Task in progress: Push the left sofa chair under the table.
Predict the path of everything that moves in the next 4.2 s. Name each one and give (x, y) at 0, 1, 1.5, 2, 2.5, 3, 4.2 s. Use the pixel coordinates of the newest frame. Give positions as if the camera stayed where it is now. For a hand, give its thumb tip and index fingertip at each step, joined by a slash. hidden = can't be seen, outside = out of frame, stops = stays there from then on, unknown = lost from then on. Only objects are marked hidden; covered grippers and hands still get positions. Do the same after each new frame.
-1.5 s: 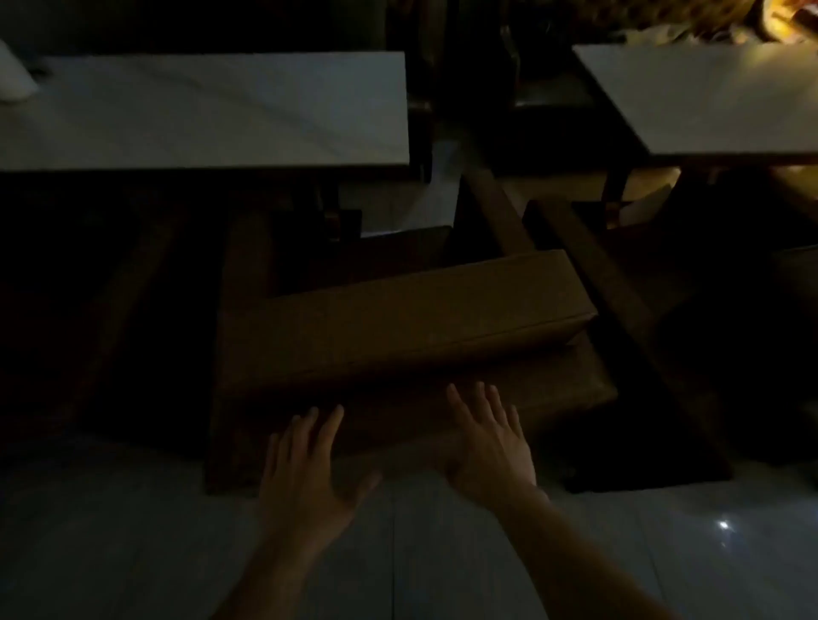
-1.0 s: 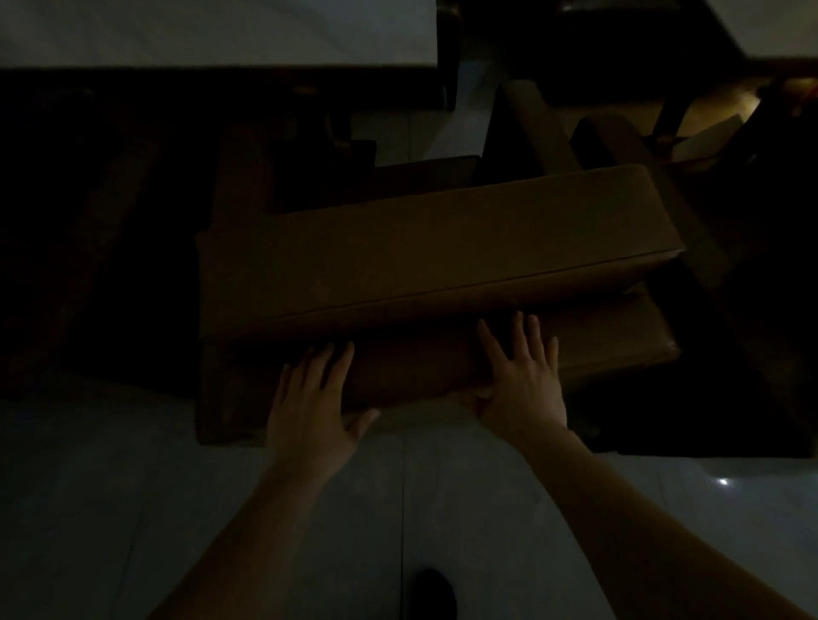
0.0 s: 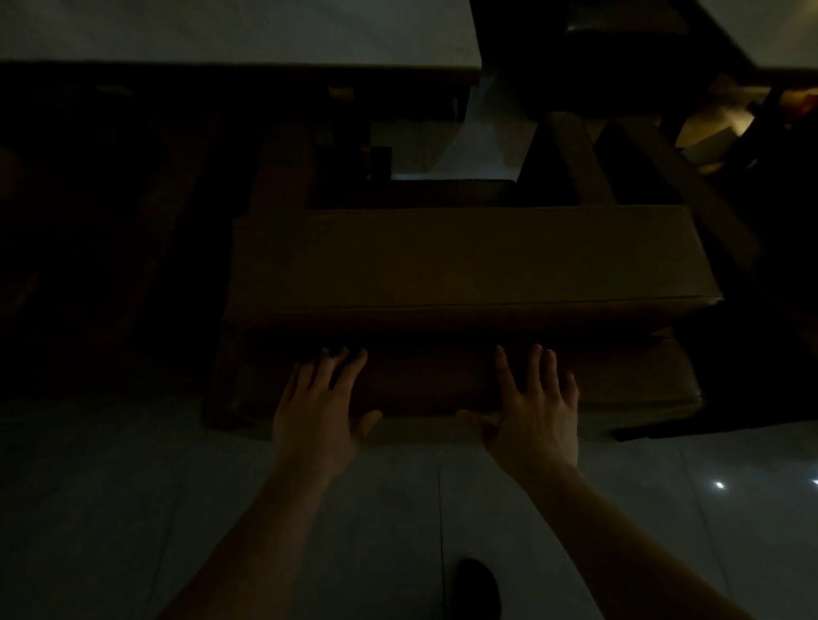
brown leather sofa chair: (467, 268) (441, 238) (449, 207) (451, 214) outside stops
left hand: (381, 411)/(361, 352) (337, 342)/(318, 289) (356, 309)/(333, 261) (371, 309)/(349, 265) (371, 327)/(351, 288) (663, 301)/(624, 240) outside
right hand: (461, 406)/(503, 345) (403, 350)/(451, 299) (418, 313)/(459, 264) (433, 308)/(472, 261) (465, 362)/(484, 304) (789, 354)/outside outside

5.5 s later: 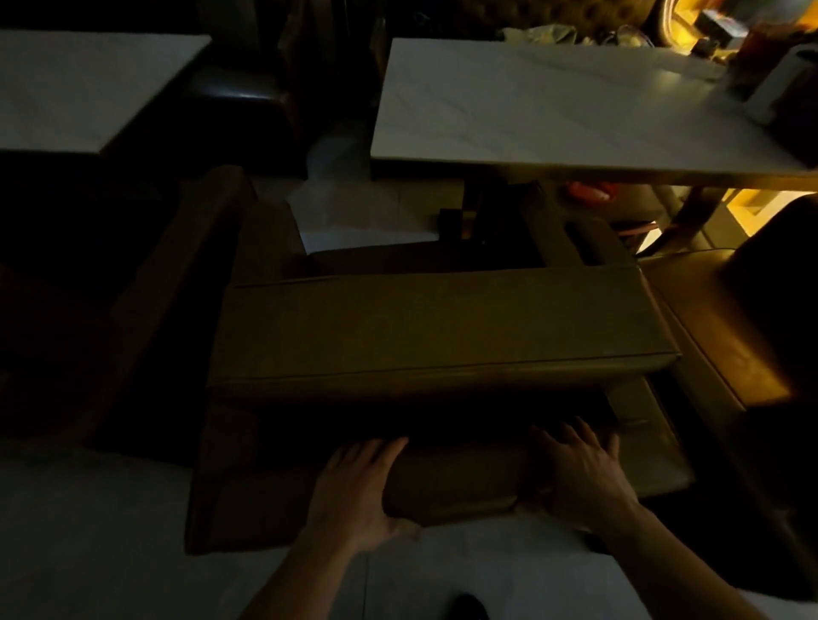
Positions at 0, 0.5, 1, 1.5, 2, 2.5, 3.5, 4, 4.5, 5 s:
brown leather sofa chair: (441, 339) (436, 351) (419, 311) (394, 311) stops
brown leather sofa chair: (760, 345) (760, 345) (760, 345) (760, 345) (760, 345) (760, 345) (760, 345) outside outside outside
left hand: (425, 528)/(406, 431) (390, 545)/(383, 440) (385, 483)/(376, 403) (415, 524)/(393, 402) outside unknown
right hand: (516, 496)/(528, 411) (497, 514)/(502, 429) (473, 477)/(489, 393) (514, 563)/(540, 434) outside outside outside outside outside outside

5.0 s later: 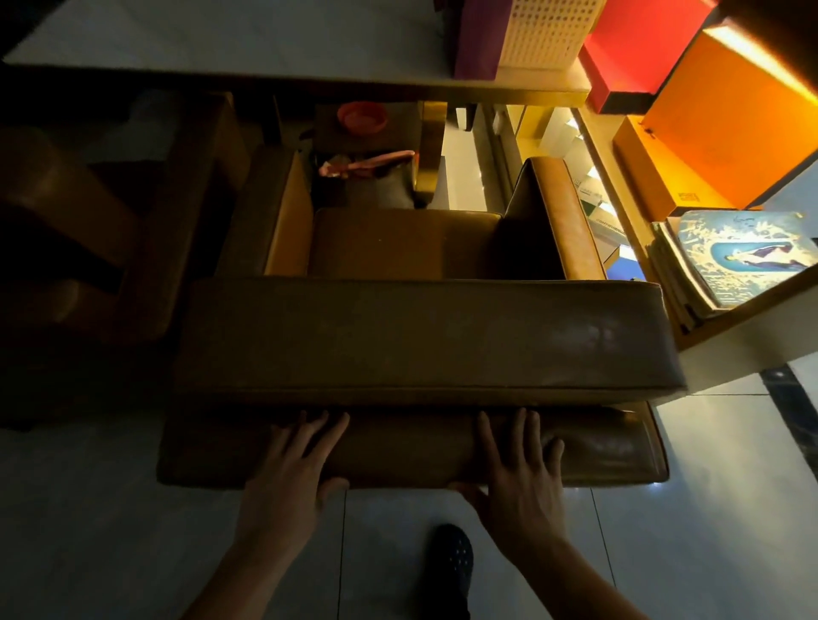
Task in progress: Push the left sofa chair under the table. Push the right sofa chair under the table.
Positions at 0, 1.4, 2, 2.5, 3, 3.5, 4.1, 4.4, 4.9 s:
brown leather sofa chair: (428, 339) (434, 226) (431, 232) (428, 248) (444, 235) stops
left hand: (352, 473)/(343, 410) (374, 317)/(366, 270) (371, 317)/(365, 270) (402, 306)/(378, 260) (314, 296)/(290, 251) outside outside outside outside
right hand: (454, 480)/(488, 410) (455, 311)/(482, 264) (451, 317)/(478, 268) (458, 308)/(478, 273) (372, 306)/(406, 259) outside/(55, 241) outside outside outside

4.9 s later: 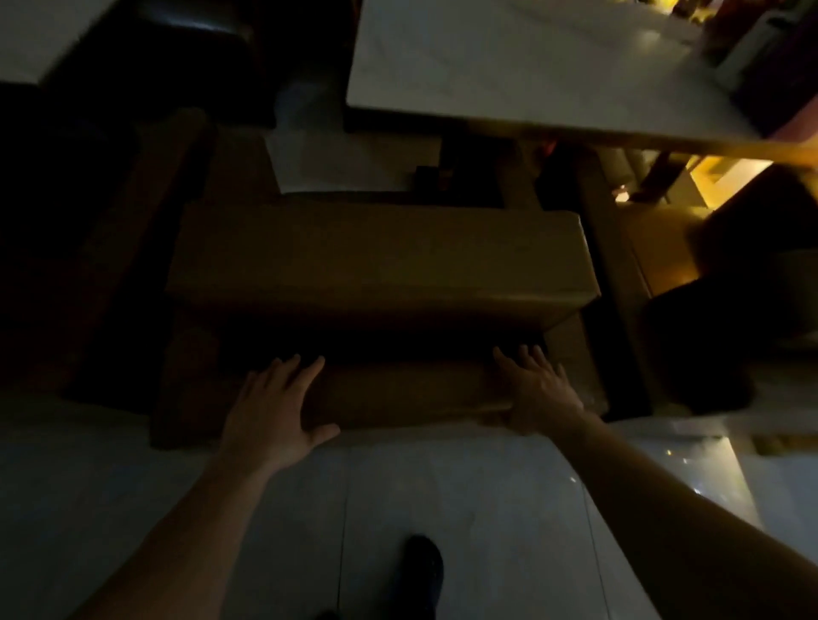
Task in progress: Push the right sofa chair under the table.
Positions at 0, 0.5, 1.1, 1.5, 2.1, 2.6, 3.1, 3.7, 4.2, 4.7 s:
brown leather sofa chair: (383, 268) (389, 274) (386, 270) (385, 248) (385, 244) (390, 247) (392, 259) outside stops
left hand: (343, 421)/(320, 350) (329, 426)/(326, 370) (315, 416)/(314, 360) (316, 382)/(314, 330) (324, 381)/(320, 329) (328, 382)/(326, 331) (327, 385)/(323, 330) (167, 383)/(159, 311) outside outside
right hand: (482, 416)/(497, 342) (464, 427)/(495, 364) (451, 424)/(484, 358) (443, 393)/(477, 334) (451, 390)/(480, 329) (454, 388)/(485, 330) (452, 393)/(483, 334) (280, 382)/(316, 311) outside outside

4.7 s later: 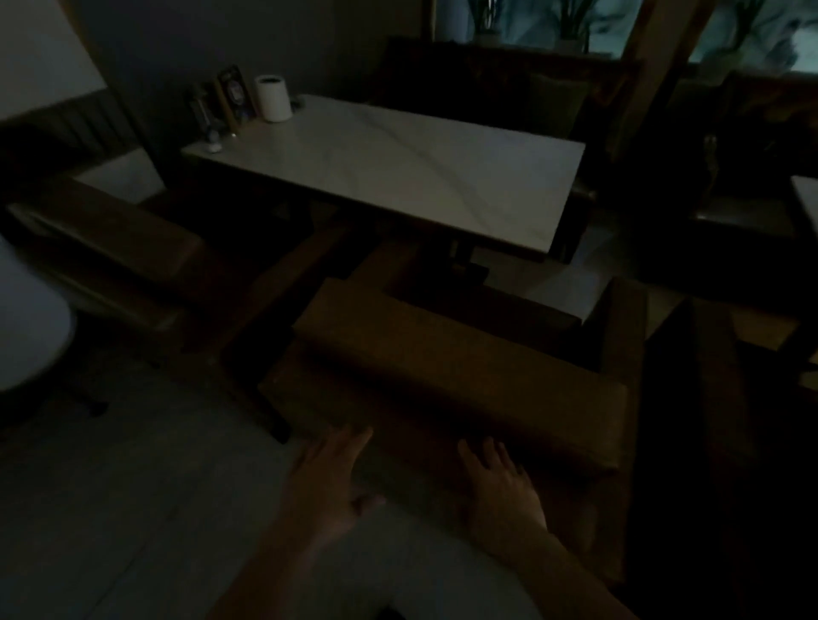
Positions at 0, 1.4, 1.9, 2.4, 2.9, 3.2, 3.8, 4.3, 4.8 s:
brown leather sofa chair: (460, 371) (474, 376) (494, 389) (494, 395) (466, 412) (470, 409) (493, 381) (492, 382) (495, 395)
left hand: (385, 491)/(366, 418) (330, 415)/(340, 380) (323, 420)/(334, 379) (322, 417)/(331, 380) (283, 435)/(295, 401) (289, 416)/(301, 381) (315, 400)/(324, 366) (312, 410)/(319, 375) (313, 408)/(324, 373)
right hand: (452, 500)/(464, 432) (385, 445)/(423, 411) (377, 452)/(415, 417) (376, 452)/(412, 417) (340, 474)/(377, 436) (342, 460)/(376, 424) (367, 437)/(401, 402) (365, 442)/(399, 409) (362, 444)/(398, 410)

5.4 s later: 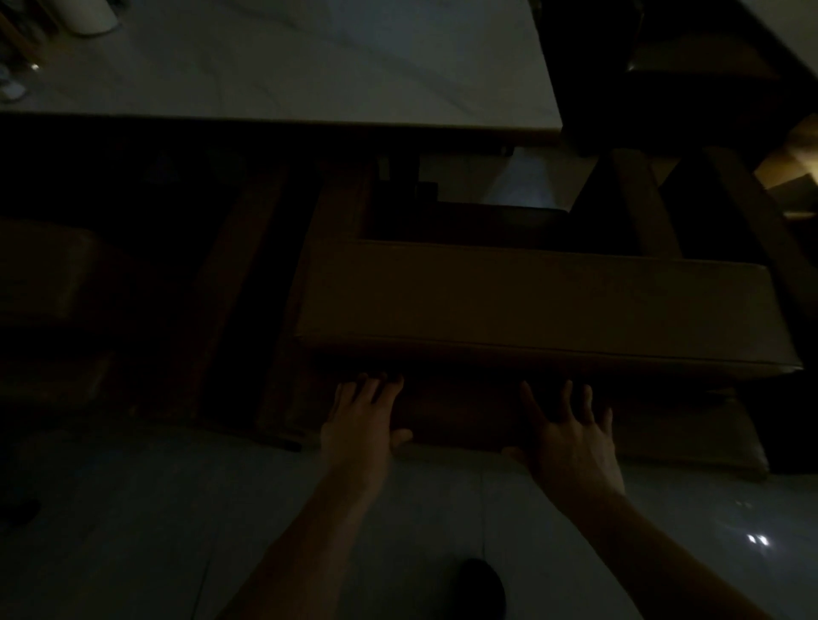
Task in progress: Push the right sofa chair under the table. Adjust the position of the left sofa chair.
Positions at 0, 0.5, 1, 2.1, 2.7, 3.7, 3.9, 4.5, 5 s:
brown leather sofa chair: (537, 307) (488, 302) stops
brown leather sofa chair: (767, 224) (767, 224) (767, 224) (767, 224) (767, 224) outside outside outside outside
left hand: (408, 423)/(398, 371) (422, 459)/(399, 396) (523, 585)/(474, 474) outside outside outside outside outside outside
right hand: (504, 441)/(526, 378) (537, 480)/(533, 425) outside/(706, 564) outside outside outside outside outside outside

